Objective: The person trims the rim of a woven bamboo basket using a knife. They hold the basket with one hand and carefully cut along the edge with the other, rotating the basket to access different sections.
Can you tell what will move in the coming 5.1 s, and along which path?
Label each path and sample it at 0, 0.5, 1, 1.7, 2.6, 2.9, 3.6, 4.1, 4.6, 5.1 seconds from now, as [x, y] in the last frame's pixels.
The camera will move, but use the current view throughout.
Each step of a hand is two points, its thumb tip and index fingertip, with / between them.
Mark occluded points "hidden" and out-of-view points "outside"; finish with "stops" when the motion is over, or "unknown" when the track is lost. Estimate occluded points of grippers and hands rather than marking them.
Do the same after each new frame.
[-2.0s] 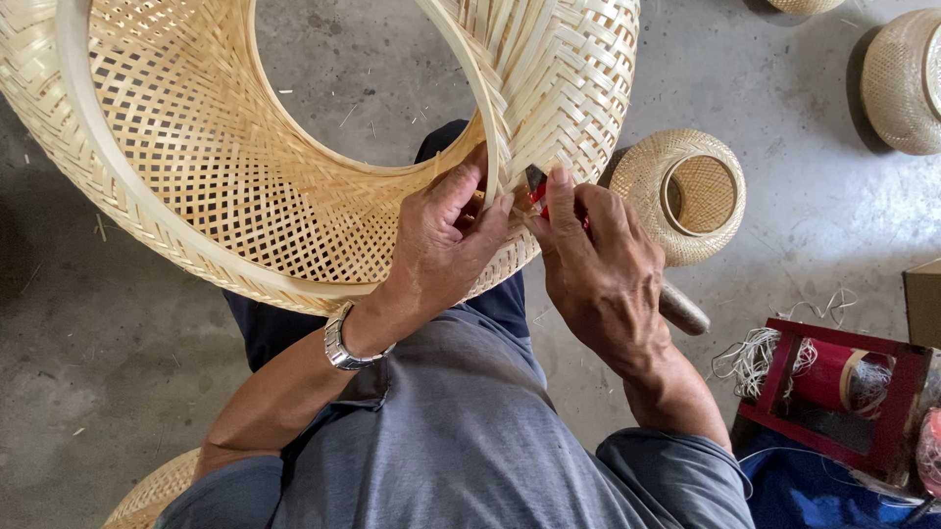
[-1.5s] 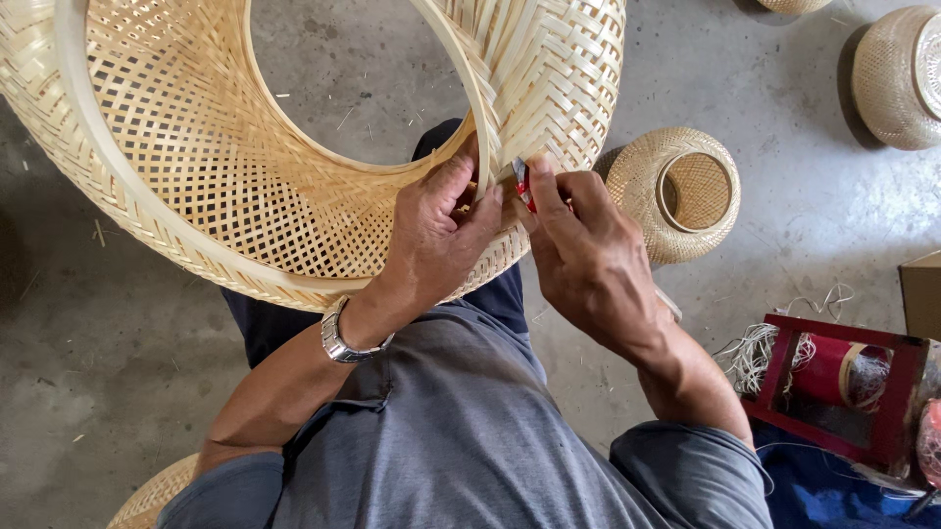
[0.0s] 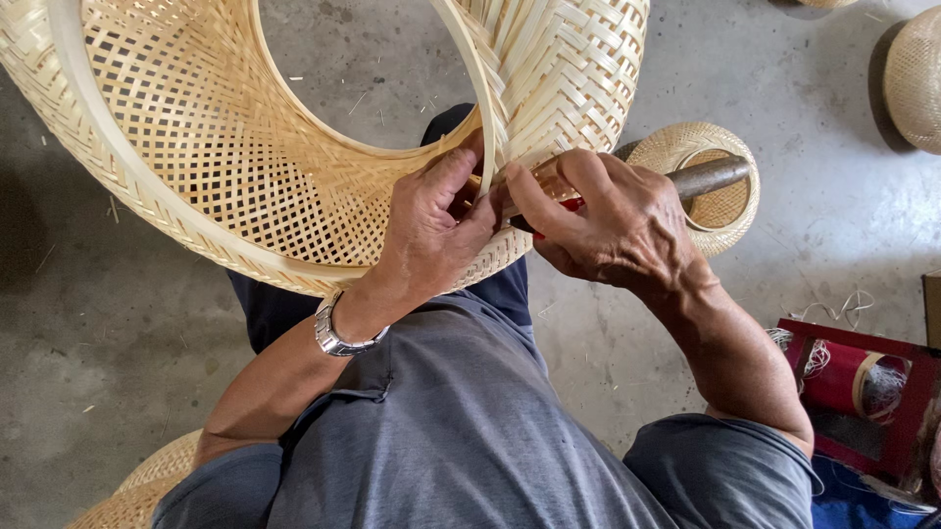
large woven bamboo basket: [326, 115] [334, 114] [343, 124] [350, 125] [344, 130] [340, 127] [386, 104] [286, 23] [205, 33] [162, 8]
long-handled knife with red band: [625, 197] [616, 198] [639, 232] [614, 228] [623, 202] [655, 183] [656, 169] [588, 105] [539, 102] [540, 113]
left hand: [493, 193]/[501, 124] [497, 203]/[508, 130] [490, 199]/[492, 133] [488, 225]/[491, 152] [481, 221]/[489, 142] [490, 209]/[493, 143] outside outside outside [415, 47]/outside
right hand: [535, 211]/[512, 170] [531, 208]/[518, 174] [551, 235]/[569, 161] [514, 247]/[534, 175] [518, 217]/[524, 178] [557, 173]/[582, 119] [611, 141]/[653, 46] [580, 28]/outside [512, 16]/outside [511, 31]/outside

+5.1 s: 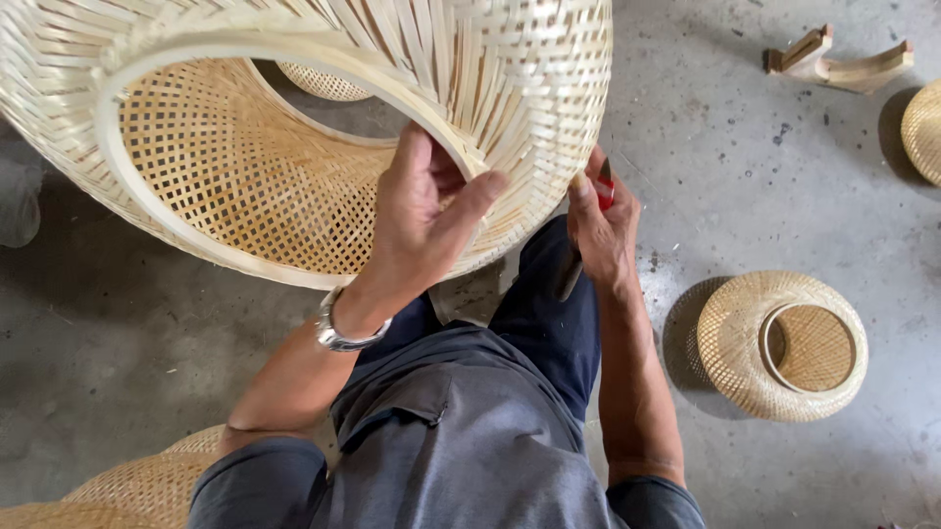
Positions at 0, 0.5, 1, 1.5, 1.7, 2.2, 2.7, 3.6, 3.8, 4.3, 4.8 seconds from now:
large woven bamboo basket: [301, 106] [295, 104] [368, 127] [379, 136] [381, 136] [408, 142] stops
long-handled knife with red band: [588, 228] [580, 255] [604, 276] [600, 293] [603, 297] [659, 303] [668, 290] [678, 302] [684, 303] [678, 295] [670, 293]
left hand: [481, 167]/[465, 118] [441, 109]/[456, 90] [507, 187]/[514, 155] [535, 200]/[522, 170] [541, 214]/[528, 171] [572, 219]/[566, 184] [562, 223]/[565, 189] [562, 230]/[561, 193] stops
right hand: [574, 158]/[569, 123] [544, 198]/[541, 167] [584, 231]/[621, 179] [581, 247]/[620, 199] [591, 252]/[619, 205] [613, 266]/[646, 214] [580, 254]/[643, 183] [578, 267]/[615, 194] [577, 263]/[616, 184] [596, 257]/[599, 207] [579, 262]/[610, 191]

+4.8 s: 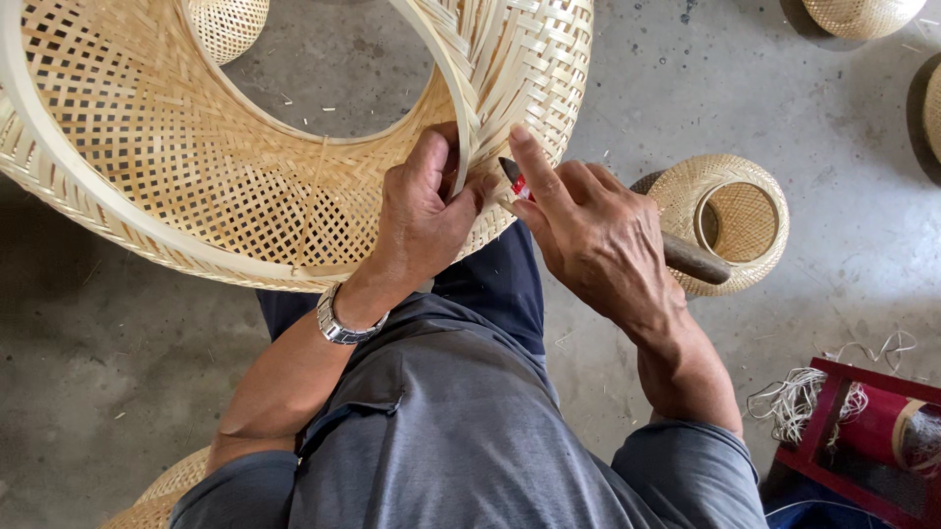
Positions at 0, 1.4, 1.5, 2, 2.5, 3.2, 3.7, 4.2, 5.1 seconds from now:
large woven bamboo basket: [288, 115] [305, 108] [305, 107] [328, 109] [360, 114] [358, 121] stops
long-handled knife with red band: [610, 223] [614, 201] [611, 202] [622, 202] [609, 244] [603, 252] [603, 254] [614, 251] [599, 239]
left hand: [488, 177]/[476, 141] [470, 177]/[481, 131] [473, 174]/[483, 129] [492, 166]/[506, 118] [513, 180]/[527, 152] [505, 185]/[526, 133] [493, 192]/[524, 135] [508, 184]/[529, 133] [505, 187]/[528, 137]
right hand: [515, 210]/[528, 127] [520, 181]/[503, 129] [520, 176]/[498, 125] [534, 168]/[518, 123] [558, 208]/[596, 156] [523, 222]/[551, 158] [522, 221]/[524, 155] [533, 217]/[551, 155] [542, 192]/[549, 140]

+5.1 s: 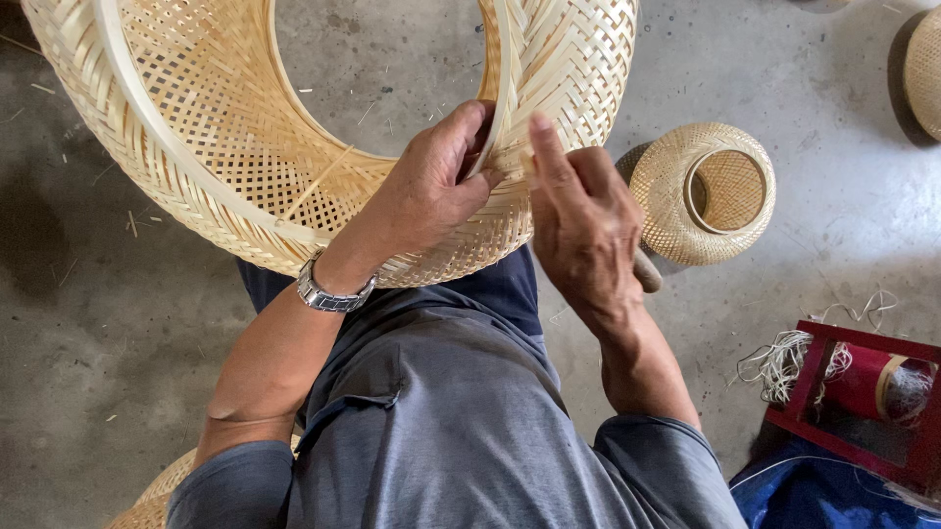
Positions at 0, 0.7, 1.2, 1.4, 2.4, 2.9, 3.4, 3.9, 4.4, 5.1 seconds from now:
long-handled knife with red band: [591, 220] [601, 236] [581, 236] [585, 230] [684, 227] [645, 198] [647, 183] [636, 182] [692, 204] [608, 239]
right hand: [531, 175]/[536, 119] [516, 200]/[539, 126] [512, 195]/[508, 142] [514, 198]/[506, 149] [663, 157]/[676, 117] [651, 126]/[669, 81] [565, 178]/[574, 108] [562, 160]/[552, 131] [654, 125]/[665, 137] [549, 216]/[556, 150]

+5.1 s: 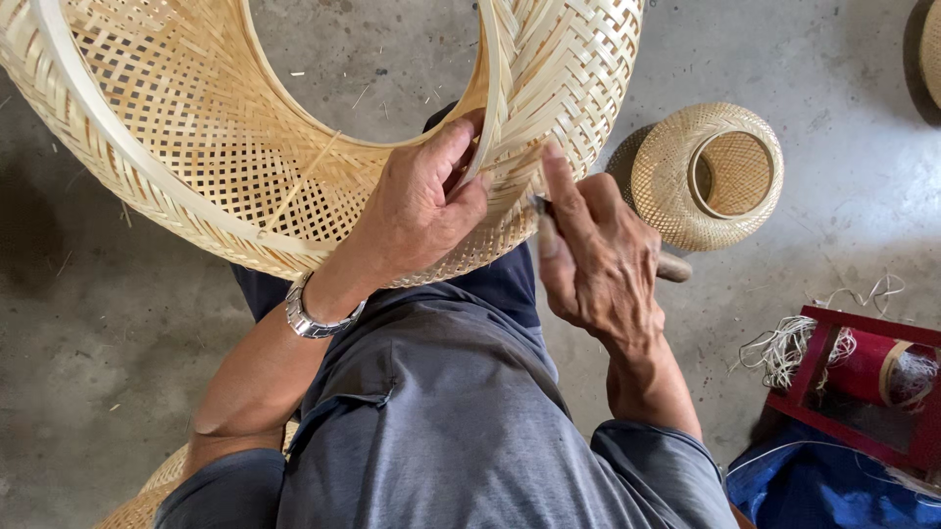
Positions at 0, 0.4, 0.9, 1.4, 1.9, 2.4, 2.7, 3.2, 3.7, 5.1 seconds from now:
long-handled knife with red band: [612, 240] [610, 240] [620, 247] [641, 254] [640, 265] [600, 245] [596, 242] [622, 241] [616, 201] [607, 205]
left hand: [486, 176]/[502, 112] [489, 178]/[501, 115] [489, 186]/[503, 119] [493, 182]/[501, 114] [494, 180]/[507, 113] [490, 180]/[504, 108] [490, 177]/[502, 105] [490, 172]/[503, 113] [483, 182]/[501, 117] [465, 217]/[490, 161]
right hand: [551, 214]/[559, 146] [536, 206]/[569, 156] [526, 214]/[551, 167] [532, 209]/[558, 162] [527, 213]/[559, 163] [521, 209]/[543, 165] [515, 204]/[537, 169] [529, 221]/[561, 166] [537, 190]/[542, 147] [511, 220]/[518, 181]

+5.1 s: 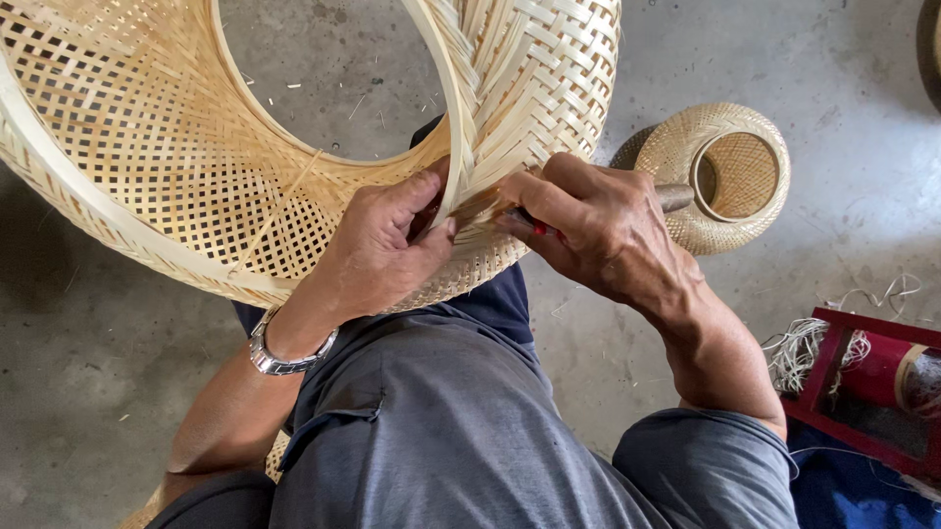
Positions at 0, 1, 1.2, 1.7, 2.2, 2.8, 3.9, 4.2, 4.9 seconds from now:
long-handled knife with red band: [600, 210] [646, 221] [680, 212] [669, 221] [714, 143] [714, 148] [702, 116] [722, 158] [574, 246]
left hand: [456, 225]/[480, 168] [460, 217]/[459, 157] [460, 216]/[463, 161] [460, 211]/[461, 143] [465, 215]/[464, 148] [459, 211]/[462, 147] [456, 207]/[464, 149] [443, 201]/[458, 124] [436, 184]/[441, 154]
right hand: [502, 227]/[508, 188] [554, 211]/[575, 182] [567, 208]/[573, 162] [553, 205]/[562, 149] [558, 166]/[597, 167] [575, 171]/[592, 161] [559, 191]/[576, 174] [575, 160]/[613, 165] [468, 254]/[484, 186]

